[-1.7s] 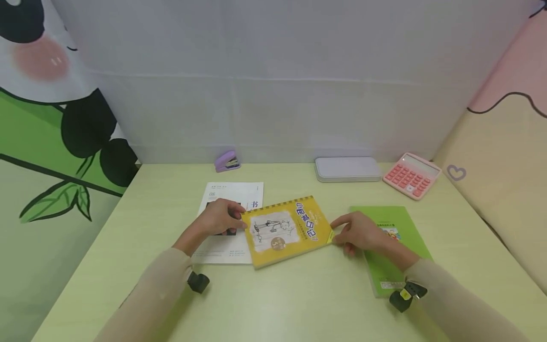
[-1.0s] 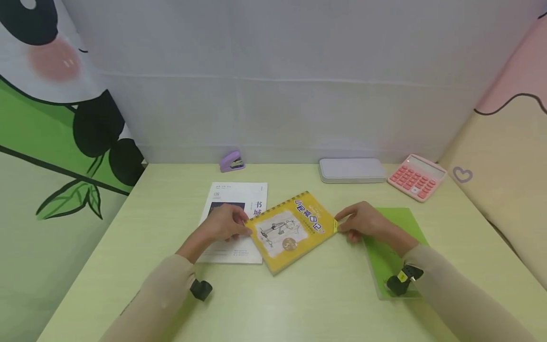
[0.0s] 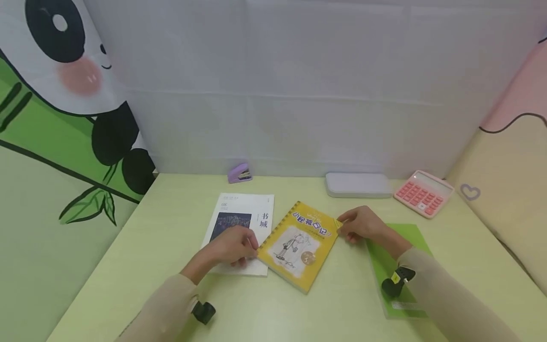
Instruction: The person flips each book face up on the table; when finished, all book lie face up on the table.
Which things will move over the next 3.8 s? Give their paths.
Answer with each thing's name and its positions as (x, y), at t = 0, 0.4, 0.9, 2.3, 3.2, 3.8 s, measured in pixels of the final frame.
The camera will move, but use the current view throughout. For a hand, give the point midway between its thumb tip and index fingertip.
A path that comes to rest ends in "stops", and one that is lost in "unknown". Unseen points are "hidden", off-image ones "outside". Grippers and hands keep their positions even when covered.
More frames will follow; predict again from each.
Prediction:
yellow cartoon book: (300, 245) (302, 243) (303, 243) (305, 240) (305, 231) (305, 229)
left hand: (250, 252) (254, 258) (263, 255) (270, 255) (270, 245) (271, 243)
right hand: (330, 226) (329, 220) (329, 216) (323, 221) (320, 212) (320, 210)

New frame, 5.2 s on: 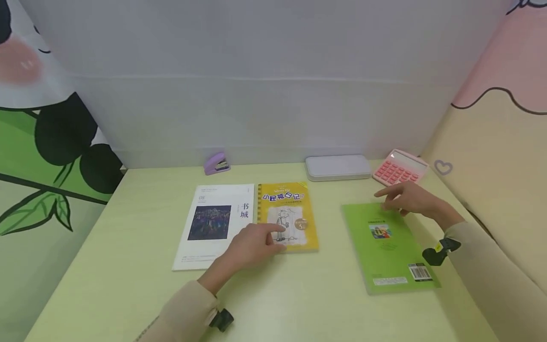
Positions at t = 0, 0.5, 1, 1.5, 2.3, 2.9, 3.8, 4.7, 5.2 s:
green storybook: (387, 244) (387, 244) (382, 246) (373, 253) (371, 260) (375, 260) (376, 261) (376, 251) (374, 231)

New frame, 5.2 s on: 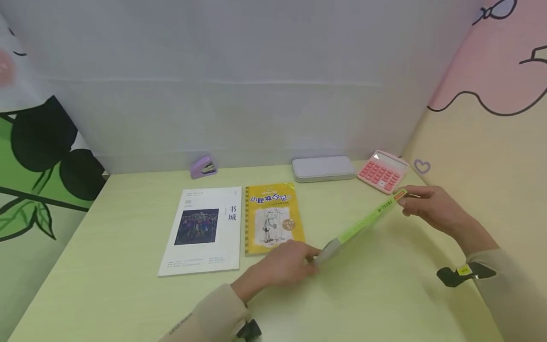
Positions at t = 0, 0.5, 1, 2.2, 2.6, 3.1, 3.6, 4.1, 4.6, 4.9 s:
green storybook: (359, 228) (341, 221) (328, 219) (318, 223) stops
left hand: (313, 265) (296, 246) (278, 220) (272, 225) (272, 226) (269, 220) (265, 200) (269, 198) (270, 202) (271, 205)
right hand: (389, 202) (372, 191) (359, 195) (341, 201) (341, 204) (347, 207) (355, 231) (352, 237) (354, 236) (356, 230)

